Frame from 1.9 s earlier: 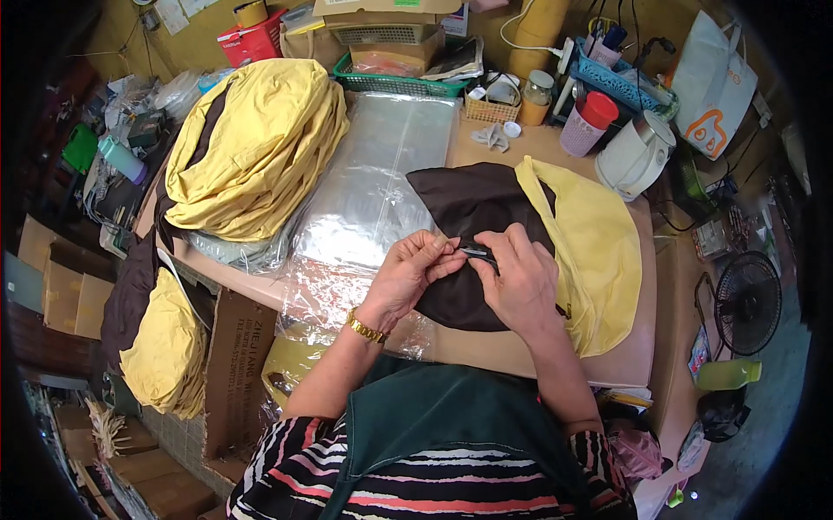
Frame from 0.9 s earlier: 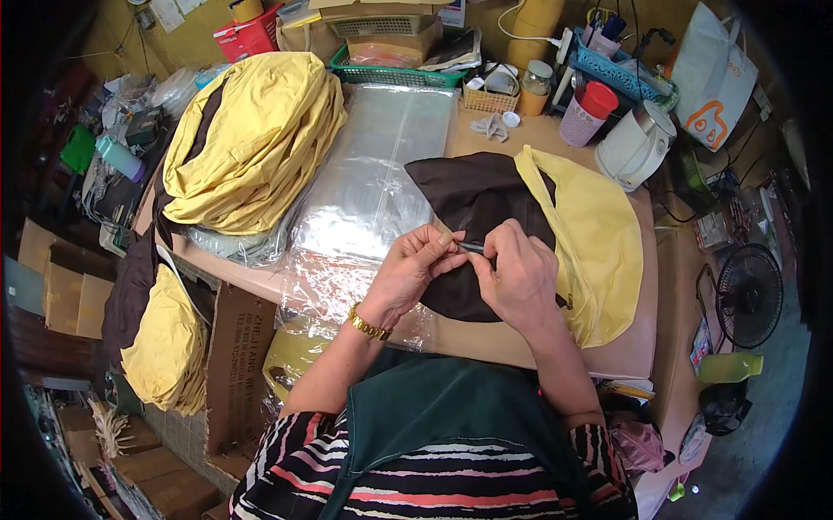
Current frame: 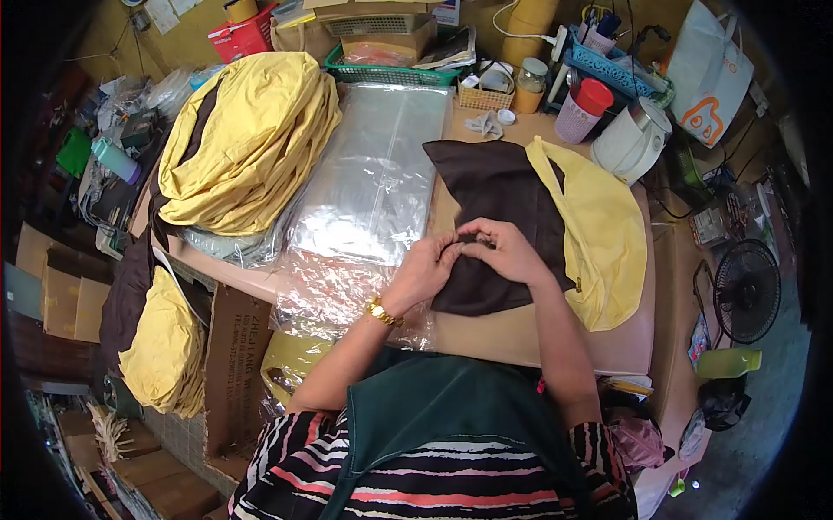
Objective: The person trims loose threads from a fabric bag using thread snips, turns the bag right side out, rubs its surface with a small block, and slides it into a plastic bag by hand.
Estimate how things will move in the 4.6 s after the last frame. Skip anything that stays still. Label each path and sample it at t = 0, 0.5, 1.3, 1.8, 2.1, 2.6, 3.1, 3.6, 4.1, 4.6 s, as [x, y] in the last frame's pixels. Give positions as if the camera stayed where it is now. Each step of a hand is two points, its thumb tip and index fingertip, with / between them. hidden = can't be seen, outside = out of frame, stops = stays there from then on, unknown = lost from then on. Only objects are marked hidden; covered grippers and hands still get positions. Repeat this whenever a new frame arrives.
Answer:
yellow fabric bag with dark brown lining: [540, 227] [535, 228] [533, 225] [532, 229] [529, 230] [528, 226] [523, 224] [520, 224] [528, 224] [538, 224]
black thread snips: [482, 238] [497, 236] [457, 246] [452, 252] [450, 255] [447, 261] [443, 267] [439, 264] hidden hidden
left hand: [461, 246]/[454, 249] [447, 255]/[438, 237] [421, 235]/[427, 245] [427, 247]/[428, 260] [398, 250]/[398, 259] [402, 257]/[410, 264] [404, 257]/[409, 267] [404, 256]/[412, 265] [385, 244]/[386, 253] [466, 248]/[452, 248]
right hand: [467, 245]/[464, 230] [474, 241]/[487, 238] [462, 260]/[465, 235] [458, 266]/[470, 253] [480, 245]/[497, 224] [453, 260]/[472, 230] [445, 277]/[454, 264] [448, 273]/[465, 270] [483, 232]/[501, 212] [492, 216]/[498, 198]

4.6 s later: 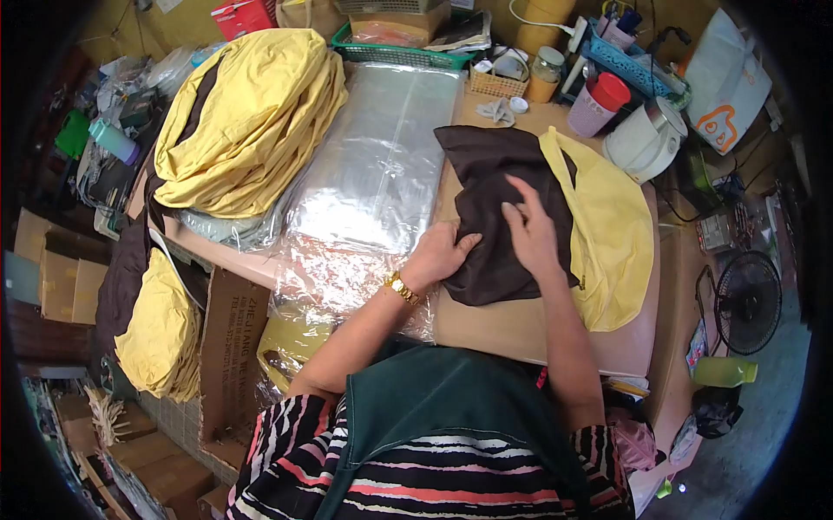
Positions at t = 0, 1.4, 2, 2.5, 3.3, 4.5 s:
left hand: [473, 238]/[458, 237] [440, 241]/[439, 245] [429, 237]/[429, 249] [429, 238]/[426, 251] [441, 253]/[438, 243] [428, 240]/[427, 246]
right hand: [502, 208]/[509, 189] [518, 199]/[535, 189] [466, 256]/[475, 236] [467, 259]/[485, 249] [451, 240]/[458, 230] [459, 256]/[477, 239]

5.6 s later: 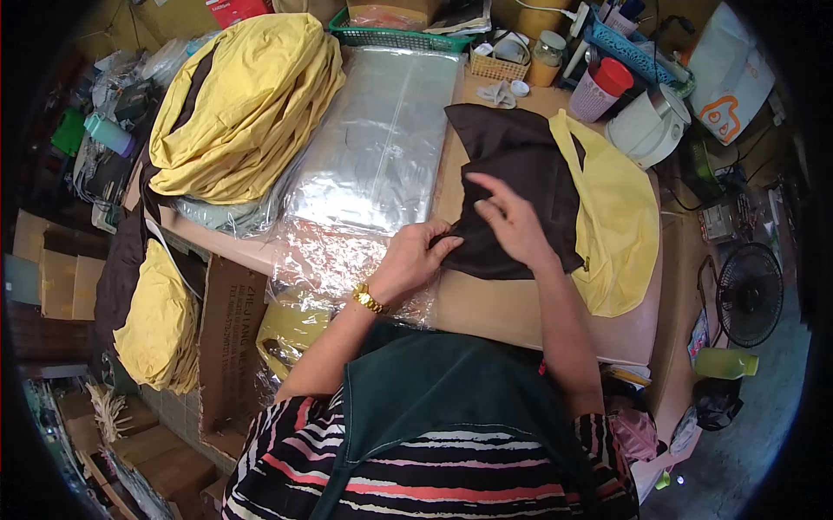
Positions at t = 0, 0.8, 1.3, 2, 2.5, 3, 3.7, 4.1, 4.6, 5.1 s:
yellow fabric bag with dark brown lining: [560, 208] [560, 195] [563, 195] [558, 195] [546, 203] stops
black thread snips: hidden [526, 203] [514, 209] [448, 217] [506, 242] [490, 233] [445, 228] [443, 236] [485, 229] [493, 232]
left hand: [459, 242]/[450, 239] [448, 225]/[451, 221] [423, 206]/[435, 208] [424, 213]/[436, 219] [428, 231]/[429, 236] [413, 222]/[417, 239] [410, 217]/[415, 233] [404, 213]/[411, 229] [429, 247]/[415, 247] [408, 241]/[410, 251]
right hand: [477, 206]/[479, 190] [498, 193]/[503, 206] [488, 197]/[497, 192] [463, 227]/[461, 214] [497, 240]/[503, 220] [486, 242]/[493, 226] [449, 237]/[461, 227] [446, 240]/[458, 226] [464, 223]/[478, 207] [473, 231]/[485, 221]

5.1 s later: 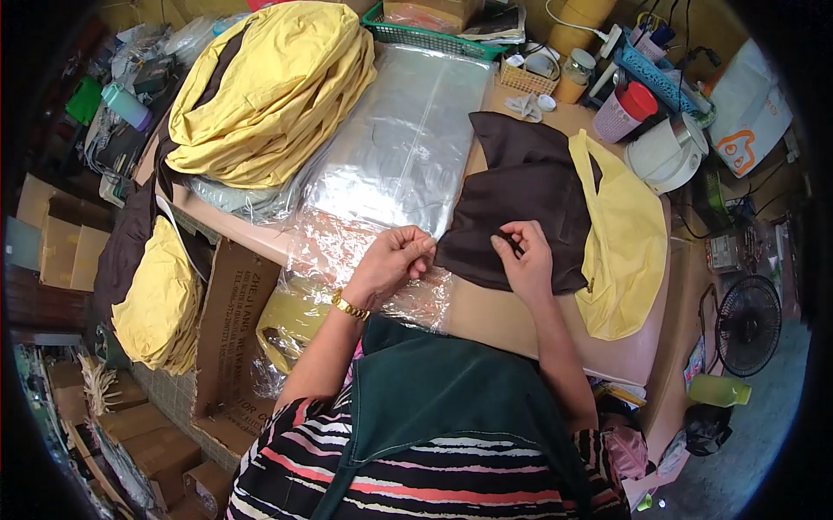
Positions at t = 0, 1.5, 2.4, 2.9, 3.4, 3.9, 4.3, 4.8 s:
yellow fabric bag with dark brown lining: [562, 218] [568, 219] [570, 245] [577, 235] [595, 241] [595, 236] [601, 240] [603, 225]
black thread snips: [513, 243] [466, 248] [537, 187] [567, 130] [651, 130] [689, 131] [729, 166] hidden
left hand: [429, 243]/[430, 254] [436, 236]/[443, 257] [395, 174]/[390, 153] [459, 101]/[464, 121] [535, 191]/[527, 193] [497, 155]/[464, 99] [422, 237]/[424, 247] [490, 207]/[453, 137]
right hand: [494, 240]/[506, 232] [473, 257]/[476, 241] [524, 188]/[527, 187] [549, 125]/[553, 122] [636, 112]/[632, 114] [680, 110]/[677, 112] [723, 150]/[723, 145] [735, 117]/[732, 111]

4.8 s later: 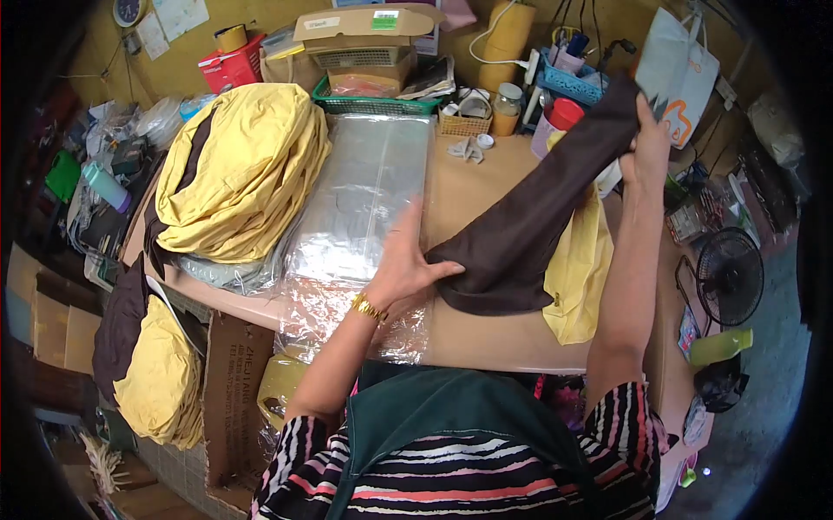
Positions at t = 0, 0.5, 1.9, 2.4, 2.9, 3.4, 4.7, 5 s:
yellow fabric bag with dark brown lining: [540, 234] [478, 65] [446, 254] [452, 253] [503, 194] [495, 125] [487, 155] [485, 225]
left hand: [443, 245]/[401, 193] [99, 191]/[124, 63] [461, 264]/[447, 250] [439, 247]/[438, 242] [521, 268]/[522, 267] [460, 225]/[460, 185] [393, 245]/[434, 197] [437, 313]/[443, 265]
right hand: [641, 96]/[638, 93] [638, 50]/[632, 46] [516, 327]/[516, 315] [534, 337]/[532, 319] [480, 208]/[481, 171] [522, 145]/[522, 109] [555, 281]/[549, 244] [523, 312]/[533, 269]

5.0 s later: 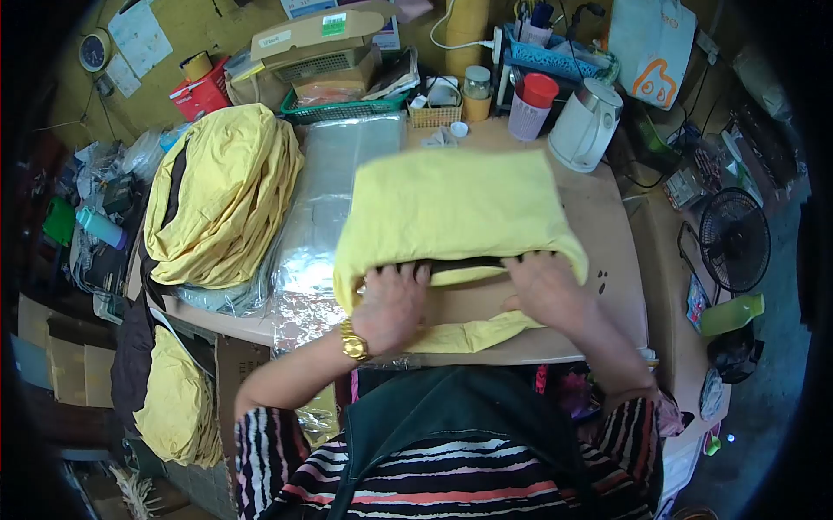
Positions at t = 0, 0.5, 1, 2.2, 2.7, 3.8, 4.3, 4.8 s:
yellow fabric bag with dark brown lining: [456, 221] [452, 242] [452, 232] [475, 230] [479, 229] [477, 236] [454, 251] [447, 254]
left hand: [417, 317]/[418, 267] [447, 303]/[448, 285] [465, 265]/[462, 254] [435, 312]/[417, 319] [435, 307]/[423, 317] [420, 319]/[404, 325] [336, 251]/[324, 232] [355, 206]/[350, 223]
right hand: [506, 306]/[512, 260] [452, 334]/[455, 299] [450, 329]/[446, 293] [436, 322]/[438, 305] [445, 319]/[445, 301] [502, 275]/[503, 277] [591, 233]/[591, 233] [519, 189]/[520, 193]

